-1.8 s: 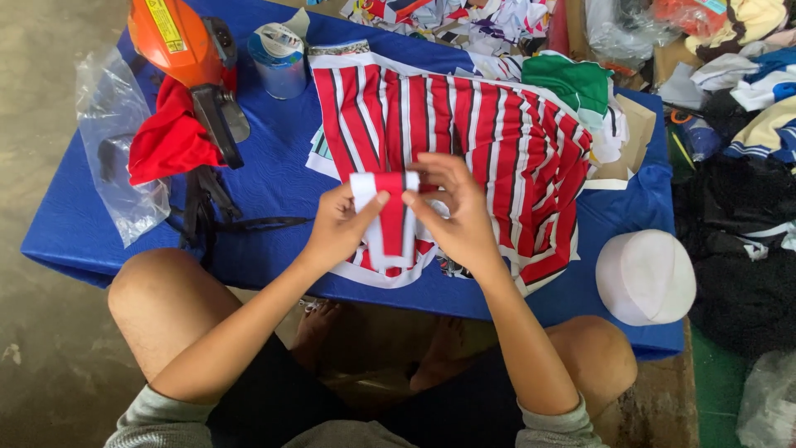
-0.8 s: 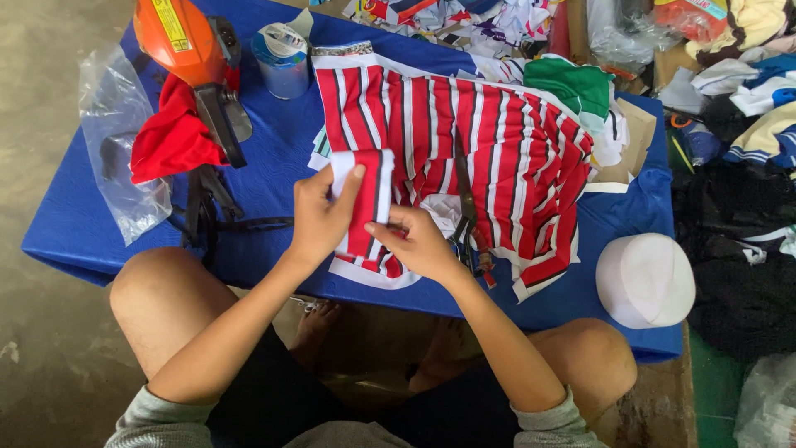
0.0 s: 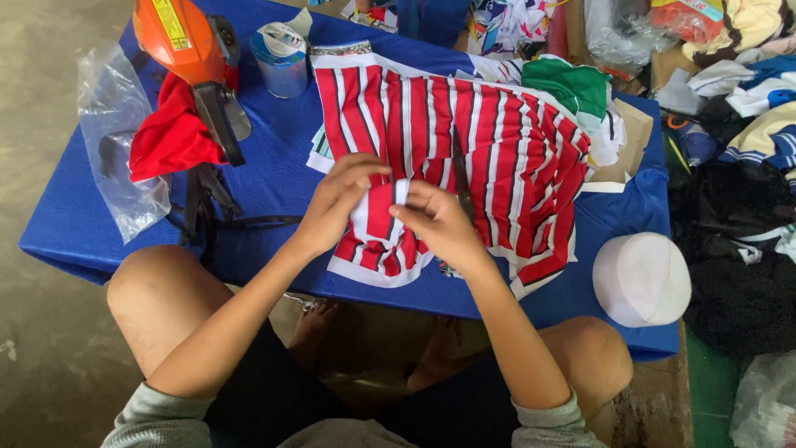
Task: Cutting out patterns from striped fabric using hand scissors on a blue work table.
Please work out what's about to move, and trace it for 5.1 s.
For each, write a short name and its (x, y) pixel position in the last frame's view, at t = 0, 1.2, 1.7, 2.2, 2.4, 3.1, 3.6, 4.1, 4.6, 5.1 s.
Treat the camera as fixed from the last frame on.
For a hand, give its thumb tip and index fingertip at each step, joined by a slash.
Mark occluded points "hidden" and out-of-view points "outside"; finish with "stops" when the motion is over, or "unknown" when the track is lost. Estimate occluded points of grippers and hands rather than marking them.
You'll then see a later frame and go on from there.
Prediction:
small folded red and white fabric pieces: (381, 209) (383, 205) (392, 202) (391, 204) (374, 196) (301, 155) (276, 151) (273, 152) (272, 160) (272, 160)
left hand: (364, 176)/(387, 169) (387, 200)/(391, 208) (388, 190)/(392, 176) (389, 191)/(392, 192) (377, 176)/(380, 181) (290, 127)/(287, 129) (312, 188)/(293, 162) (294, 191)/(294, 166) (370, 219)/(359, 211) (396, 194)/(385, 167)
right hand: (390, 216)/(385, 193) (391, 208)/(399, 186) (411, 190)/(410, 175) (410, 186)/(410, 171) (383, 205)/(387, 194) (302, 181)/(306, 182) (330, 193)/(327, 181) (362, 190)/(367, 162) (429, 229)/(441, 216) (458, 221)/(477, 225)

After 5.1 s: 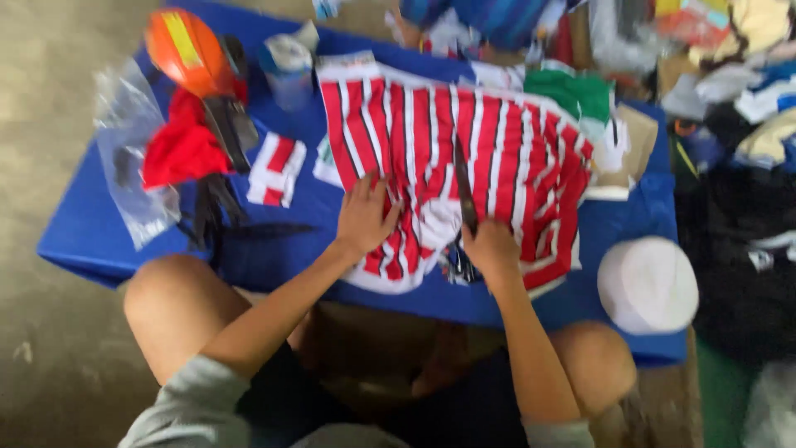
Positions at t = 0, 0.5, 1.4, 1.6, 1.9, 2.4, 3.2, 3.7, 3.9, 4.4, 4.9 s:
large tailor scissors with wrapped handles: (468, 209) (468, 209) (468, 209) (471, 214) (473, 211) (464, 212) (420, 225) (465, 183) (471, 182) (483, 193) (502, 196)
white fabric scrap strip: (439, 224) (439, 224) (439, 224) (439, 224) (439, 224) (445, 224) (393, 272) (414, 247) (418, 247) (418, 244) (440, 245)
left hand: (398, 204)/(387, 178) (426, 170)/(416, 143) (450, 157)/(442, 125) (414, 197)/(401, 158) (390, 212)/(368, 182) (371, 156)/(350, 168) (359, 90)/(336, 105) (372, 26)/(337, 0) (405, 101)/(381, 65) (364, 185)/(343, 171) (364, 209)/(330, 196)
right hand: (460, 230)/(480, 233) (508, 217)/(522, 198) (528, 212)/(536, 205) (465, 255)/(478, 260) (464, 255)/(474, 258) (454, 235)/(457, 252) (397, 277)/(399, 258) (437, 238)/(449, 213) (438, 236)/(442, 223) (457, 237)/(464, 233) (468, 244)/(482, 234)

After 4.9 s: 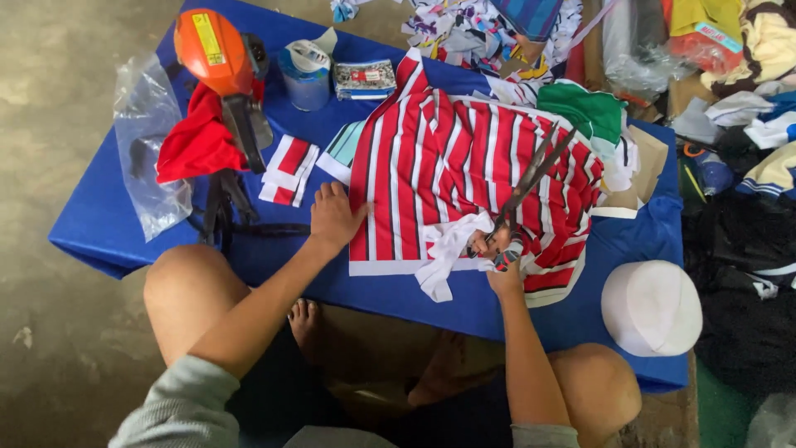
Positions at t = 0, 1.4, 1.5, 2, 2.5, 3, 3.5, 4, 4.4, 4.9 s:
large tailor scissors with wrapped handles: (511, 207) (378, 342) (377, 338) (444, 257) (475, 227) (461, 233) (441, 238) (437, 236) (436, 238) (422, 239)
white fabric scrap strip: (445, 251) (384, 335) (384, 332) (394, 311) (364, 240) (317, 122) (316, 121) (297, 79) (255, 76) (227, 42)
left hand: (374, 210)/(341, 195) (357, 237)/(358, 241) (356, 236)/(357, 240) (387, 273)/(407, 268) (341, 185)/(342, 189) (349, 170)/(314, 135) (335, 156)/(323, 136) (273, 54)/(275, 41) (226, 22)/outside (188, 18)/(180, 64)
right hand: (474, 252)/(488, 243) (387, 399)/(382, 403) (385, 394)/(370, 398) (427, 352)/(431, 321) (484, 275)/(444, 267) (469, 279)/(433, 275) (448, 281)/(419, 281) (440, 279)/(415, 284) (441, 282)/(418, 289) (433, 286)/(414, 293)

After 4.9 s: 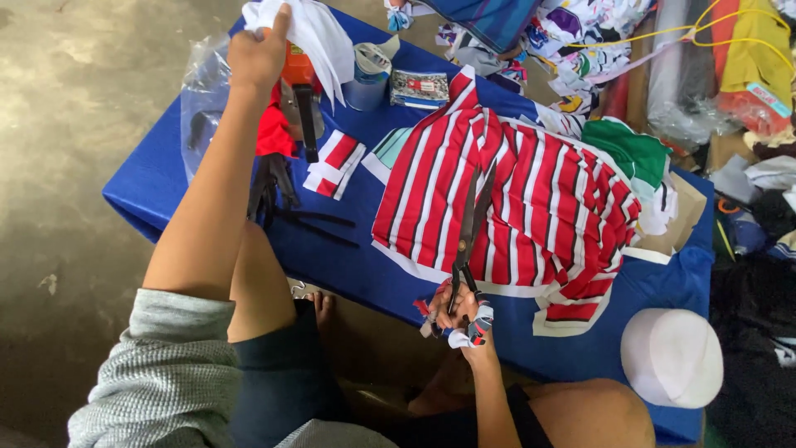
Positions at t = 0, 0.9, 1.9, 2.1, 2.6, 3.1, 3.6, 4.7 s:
large red and white striped fabric: (502, 202) (502, 205) (513, 204) (519, 204) (518, 203) (520, 206) (524, 203) (534, 213)
large tailor scissors with wrapped handles: (463, 249) (499, 216) (441, 299) (419, 308) (396, 323) (415, 305) (424, 300) (427, 304)
white fabric scrap strip: (313, 35) (337, 79) stops
left hand: (284, 8)/(267, 49) (402, 275)/(400, 254) (397, 218)/(395, 218) (400, 194)/(397, 194) (385, 183)/(388, 186) (422, 238)/(399, 230) (408, 216)/(408, 217) (436, 250)/(428, 256)
right hand: (468, 296)/(446, 301) (518, 255)/(483, 250) (437, 364)/(409, 348) (435, 364)/(401, 360) (418, 374)/(396, 383) (429, 363)/(402, 360) (442, 348)/(423, 359) (460, 361)/(413, 360)

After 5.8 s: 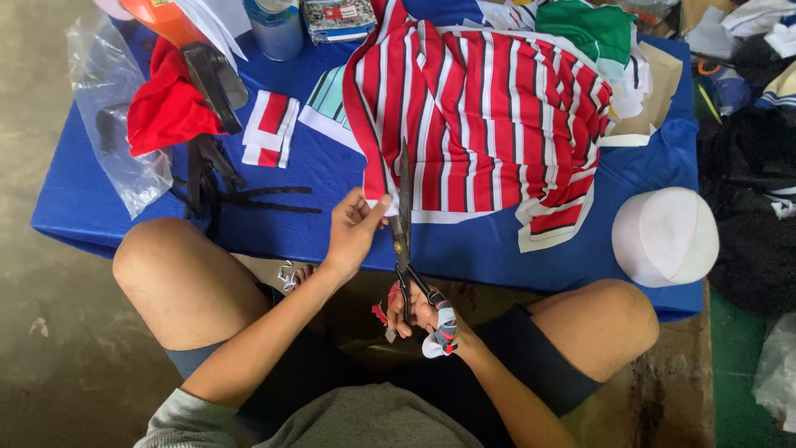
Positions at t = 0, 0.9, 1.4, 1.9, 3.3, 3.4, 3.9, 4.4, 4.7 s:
large red and white striped fabric: (475, 122) (477, 124) (475, 125) (467, 118) (477, 108) (471, 104) (465, 111) stops
large tailor scissors with wrapped handles: (400, 249) (402, 248) (401, 247) (431, 299) (467, 111) (469, 106) (448, 189) (394, 266) (381, 273)
left hand: (384, 199)/(382, 202) (385, 198)/(383, 198) (383, 195)/(379, 196) (313, 182)/(316, 152) (399, 123)/(388, 79) (395, 133)/(383, 88) (362, 181)/(348, 171) (358, 164)/(353, 173) (355, 170)/(351, 178)
right hand: (424, 307)/(396, 304) (425, 301)/(400, 305) (425, 303)/(398, 306) (508, 345)/(465, 358) (521, 127)/(484, 160) (523, 127)/(484, 157) (465, 240)/(444, 248) (406, 308)/(403, 323) (394, 310)/(393, 331)

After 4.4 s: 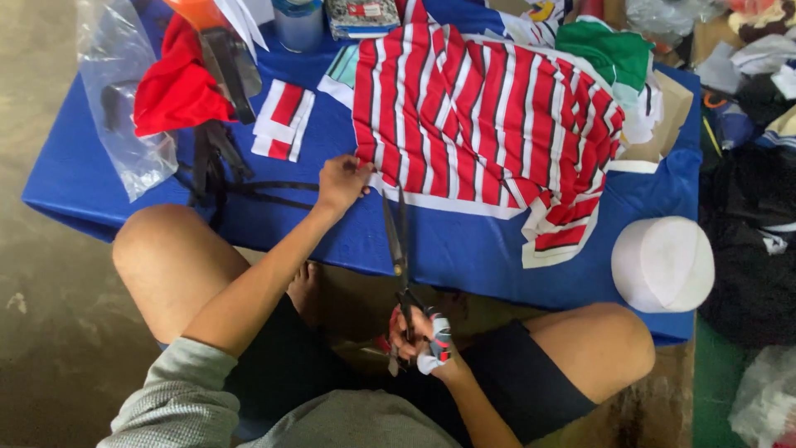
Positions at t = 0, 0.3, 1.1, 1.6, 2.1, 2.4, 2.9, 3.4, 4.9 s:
left hand: (372, 163)/(367, 172) (369, 170)/(364, 177) (380, 189)/(371, 189) (377, 200)/(372, 205) (378, 204)/(374, 213) (374, 210)/(373, 209) stops
right hand: (410, 313)/(405, 329) (400, 316)/(397, 336) (389, 319)/(392, 335) (384, 317)/(387, 326) (383, 316)/(385, 335) (379, 314)/(383, 332) (377, 314)/(381, 331) (377, 314)/(381, 332) (380, 307)/(376, 325)

